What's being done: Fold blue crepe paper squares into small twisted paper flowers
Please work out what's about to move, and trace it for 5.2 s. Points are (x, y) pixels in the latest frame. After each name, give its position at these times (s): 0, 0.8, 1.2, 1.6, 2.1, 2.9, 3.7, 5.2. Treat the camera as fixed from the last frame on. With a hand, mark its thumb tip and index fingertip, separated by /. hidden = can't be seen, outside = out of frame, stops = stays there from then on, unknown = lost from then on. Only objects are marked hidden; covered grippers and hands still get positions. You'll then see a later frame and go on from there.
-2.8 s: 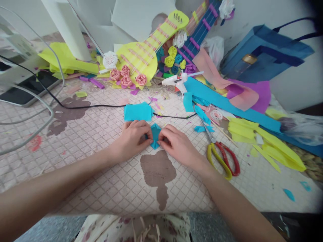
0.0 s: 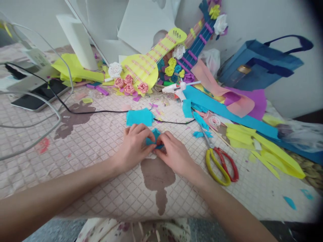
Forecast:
blue crepe paper square: (156, 138) (157, 140) (157, 140) (157, 138) (157, 144) (153, 145) (150, 146) (155, 144)
left hand: (153, 143)/(153, 143) (157, 149)/(152, 147) (156, 151)/(151, 148) (160, 148)/(151, 148) (155, 152)/(150, 149) (150, 151)/(144, 146) (146, 144)/(142, 141) (145, 150)/(147, 151)
right hand: (156, 149)/(158, 147) (163, 146)/(166, 141) (170, 134)/(168, 137) (162, 132)/(165, 135) (162, 131)/(163, 134) (162, 135)/(161, 137) (159, 140)/(160, 140) (165, 145)/(164, 138)

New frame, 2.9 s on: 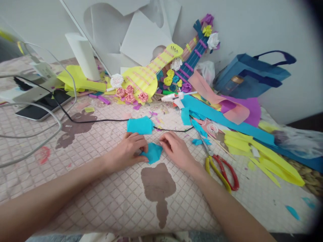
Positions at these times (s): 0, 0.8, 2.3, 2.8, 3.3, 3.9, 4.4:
left hand: (150, 159)/(145, 154) (146, 152)/(142, 149) (146, 158)/(147, 159) (146, 157)/(148, 157) (148, 152)/(151, 155) stops
right hand: (162, 143)/(162, 145) (160, 148)/(161, 148) (165, 153)/(164, 146) (163, 155)/(161, 144) (165, 149)/(163, 140) (171, 160)/(169, 157) (168, 158)/(164, 159)

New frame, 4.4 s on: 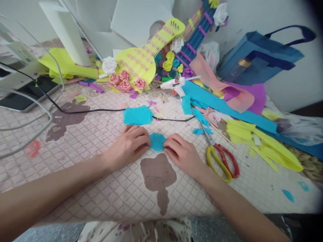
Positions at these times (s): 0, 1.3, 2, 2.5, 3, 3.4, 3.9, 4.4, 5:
left hand: (148, 143)/(150, 147) (147, 143)/(147, 146) (147, 143)/(146, 146) (146, 143)/(146, 146) (148, 141)/(151, 145) (153, 143)/(150, 145) (145, 142)/(147, 138) (149, 134)/(147, 130) (150, 136)/(150, 135)
right hand: (167, 149)/(163, 150) (166, 147)/(166, 150) (165, 146)/(166, 149) (165, 146)/(165, 149) (166, 148)/(163, 148) (163, 146)/(164, 145) (167, 147)/(166, 144) (168, 139)/(169, 138) (165, 143)/(167, 141)

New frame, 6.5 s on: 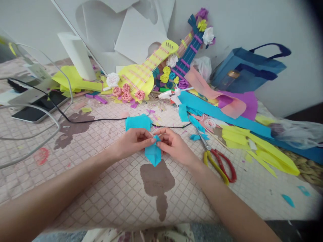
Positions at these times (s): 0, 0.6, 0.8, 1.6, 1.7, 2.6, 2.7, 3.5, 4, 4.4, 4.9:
blue crepe paper square: (153, 152) (157, 146) (157, 148) (156, 147) (155, 146) (156, 146) (156, 146) (156, 146) (157, 146) (155, 147) (154, 148)
left hand: (156, 140)/(151, 144) (152, 140)/(149, 138) (152, 144)/(149, 143) (149, 143)/(147, 144) (147, 141)/(146, 141) (148, 150)/(149, 151) (148, 150)/(148, 152) (150, 151)/(149, 154) (150, 149)/(149, 151) (149, 150)/(150, 151) (146, 149)/(148, 151)
right hand: (157, 143)/(156, 136) (160, 142)/(159, 142) (161, 142)/(160, 141) (164, 141)/(162, 139) (167, 139)/(165, 138) (165, 150)/(162, 150) (165, 151)/(162, 151) stops

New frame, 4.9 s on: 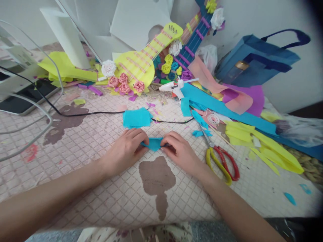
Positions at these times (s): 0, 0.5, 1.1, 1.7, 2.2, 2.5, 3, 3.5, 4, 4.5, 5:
right hand: (164, 148)/(163, 149) (164, 146)/(164, 149) (163, 148)/(164, 149) (164, 147)/(164, 149) (163, 147)/(164, 149) (163, 147)/(164, 150) (164, 147)/(164, 150) (165, 147)/(162, 148) (161, 146)/(161, 146) (166, 146)/(162, 140) (162, 150)/(160, 145)

